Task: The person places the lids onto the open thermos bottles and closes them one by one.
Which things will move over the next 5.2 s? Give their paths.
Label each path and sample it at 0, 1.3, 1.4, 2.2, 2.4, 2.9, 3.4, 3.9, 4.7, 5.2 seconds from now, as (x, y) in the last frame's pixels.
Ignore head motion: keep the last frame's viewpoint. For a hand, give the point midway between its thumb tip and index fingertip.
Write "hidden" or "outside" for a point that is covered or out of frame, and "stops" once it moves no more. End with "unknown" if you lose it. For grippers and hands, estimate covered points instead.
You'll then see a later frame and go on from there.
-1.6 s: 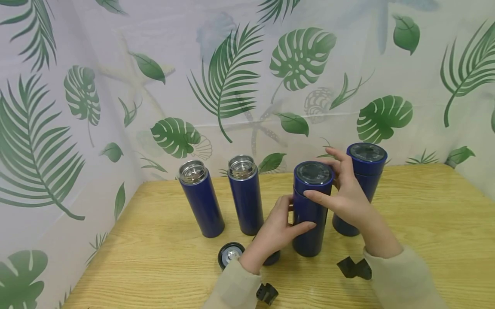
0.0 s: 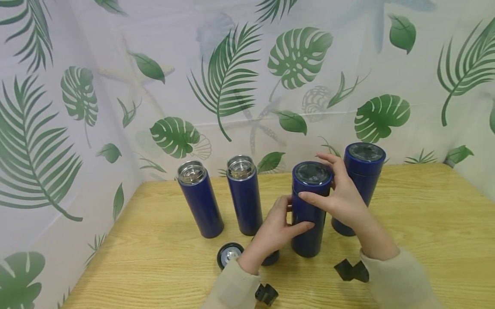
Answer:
blue thermos bottle: (309, 221) (309, 221) (309, 221) (309, 222) (309, 221) (309, 221) (307, 216) (304, 213) (300, 205) (299, 204)
blue thermos lid: (312, 178) (311, 178) (311, 178) (311, 178) (311, 177) (311, 177) (308, 173) (304, 170) (302, 163) (302, 161)
left hand: (308, 203) (309, 203) (309, 203) (308, 203) (308, 203) (308, 202) (306, 196) (302, 195) (295, 194) (294, 193)

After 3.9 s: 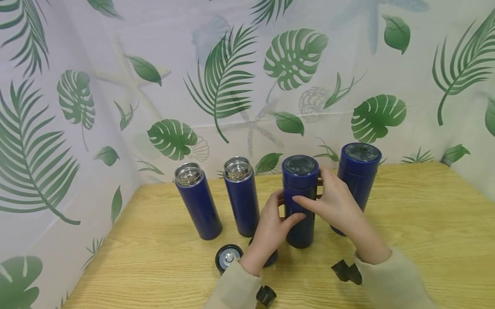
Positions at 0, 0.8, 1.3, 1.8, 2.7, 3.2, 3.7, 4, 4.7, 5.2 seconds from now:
blue thermos bottle: (300, 214) (295, 206) (291, 209) stops
blue thermos lid: (300, 171) (298, 164) stops
blue thermos lid: (269, 258) (269, 258) (269, 258) (269, 258) (269, 258) (269, 258) (257, 254) (255, 256) (254, 252) (257, 238)
left hand: (299, 195) (292, 194) (291, 193) (297, 204) (253, 202) (243, 194) (242, 192) (242, 189) (246, 190) (247, 191)
right hand: (305, 181) (305, 174) (308, 172) (305, 184) (273, 214) (267, 233) (268, 241) (269, 247) (270, 241) (275, 227)

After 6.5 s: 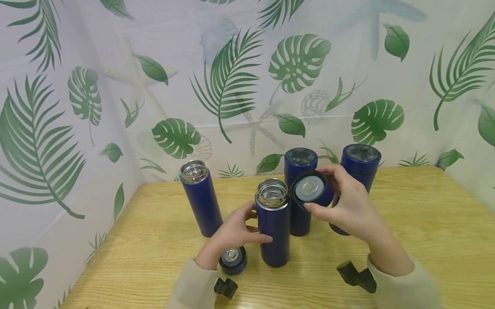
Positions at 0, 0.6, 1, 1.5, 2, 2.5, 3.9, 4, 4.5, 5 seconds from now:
blue thermos bottle: (274, 225) (283, 233) (289, 237) (290, 239) stops
blue thermos lid: (312, 191) (318, 186) (304, 188) (295, 195) (292, 197) stops
left hand: (276, 213) (285, 220) (291, 224) stops
right hand: (314, 186) (320, 183) (310, 187) (300, 192) (296, 195) (291, 198) (296, 189) (298, 188) (293, 191) (297, 188)

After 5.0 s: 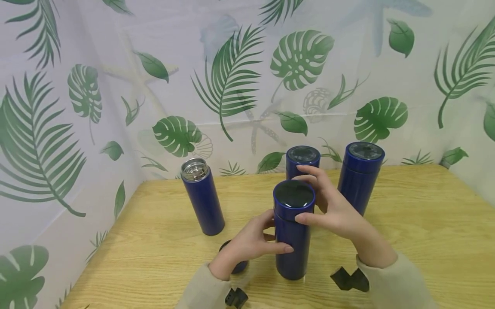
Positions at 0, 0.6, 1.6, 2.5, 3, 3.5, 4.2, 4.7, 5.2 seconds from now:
right hand: (299, 187) (299, 188) (297, 193) (293, 195) (297, 191) (302, 188) (297, 193) (296, 194) (297, 190)

